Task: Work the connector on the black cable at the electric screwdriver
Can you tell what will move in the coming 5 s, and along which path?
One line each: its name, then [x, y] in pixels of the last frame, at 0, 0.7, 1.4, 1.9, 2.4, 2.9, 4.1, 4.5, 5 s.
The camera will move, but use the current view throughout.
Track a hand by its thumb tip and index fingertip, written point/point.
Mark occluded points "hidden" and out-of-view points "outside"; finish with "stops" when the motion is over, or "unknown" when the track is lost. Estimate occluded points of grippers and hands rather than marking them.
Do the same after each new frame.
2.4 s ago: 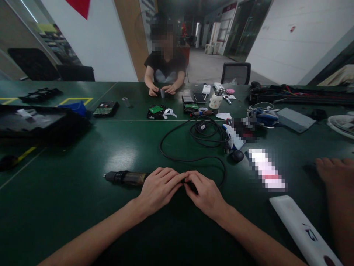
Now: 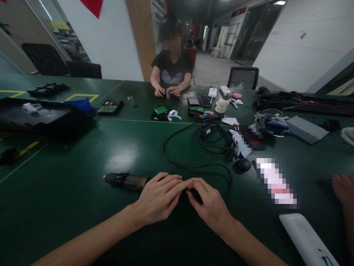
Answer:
electric screwdriver: [142, 183] [141, 184] [142, 184] [141, 184] [141, 183] [141, 183] [141, 183] [110, 170] [67, 162]
black cable with connector: [204, 166] [204, 166] [204, 165] [204, 165] [204, 165] [204, 166] [204, 165] [181, 169] [156, 159]
left hand: [181, 193]/[192, 181] [180, 193]/[193, 181] [181, 192]/[192, 180] [181, 193]/[193, 181] [180, 192]/[193, 181] [181, 193]/[192, 180] [183, 193]/[187, 185] [139, 179]/[145, 174] [111, 163]/[112, 158]
right hand: [192, 191]/[187, 190] [191, 191]/[186, 187] [191, 192]/[186, 189] [191, 192]/[187, 189] [191, 192]/[186, 189] [191, 192]/[186, 190] [190, 191]/[184, 189] [207, 191]/[196, 190] [207, 194]/[192, 192]

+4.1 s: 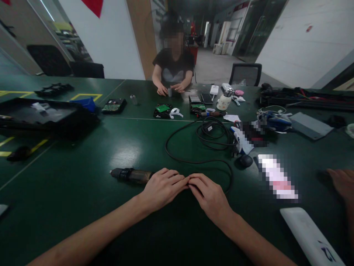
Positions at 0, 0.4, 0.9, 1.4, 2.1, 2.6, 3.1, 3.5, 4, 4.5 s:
electric screwdriver: [145, 177] [116, 166] [76, 157] [117, 167] [132, 167] [153, 174] [154, 174] [152, 172] stops
black cable with connector: [206, 161] [184, 165] [159, 156] [187, 158] [199, 164] [200, 170] [204, 169] [209, 166] stops
left hand: [186, 187]/[189, 180] [143, 174]/[149, 170] [116, 159]/[117, 155] [164, 179]/[167, 174] [151, 180]/[158, 165] [182, 182]/[181, 168] [190, 182]/[192, 174] [184, 184]/[187, 177] stops
right hand: [192, 185]/[187, 184] [209, 185]/[198, 184] [208, 187]/[195, 185] [187, 199]/[181, 190] [188, 193]/[184, 192] [198, 181]/[195, 179] [203, 178]/[199, 175] [202, 182]/[195, 177] [196, 183]/[192, 180] [196, 184]/[193, 182]

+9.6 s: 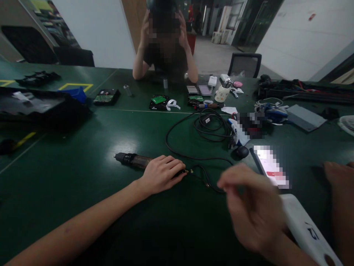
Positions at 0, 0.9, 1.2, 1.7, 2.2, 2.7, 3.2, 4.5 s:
right hand: [220, 178]/[212, 166] [194, 173]/[186, 164] [196, 174]/[191, 172] [195, 175]/[192, 173] [194, 175]/[190, 170] stops

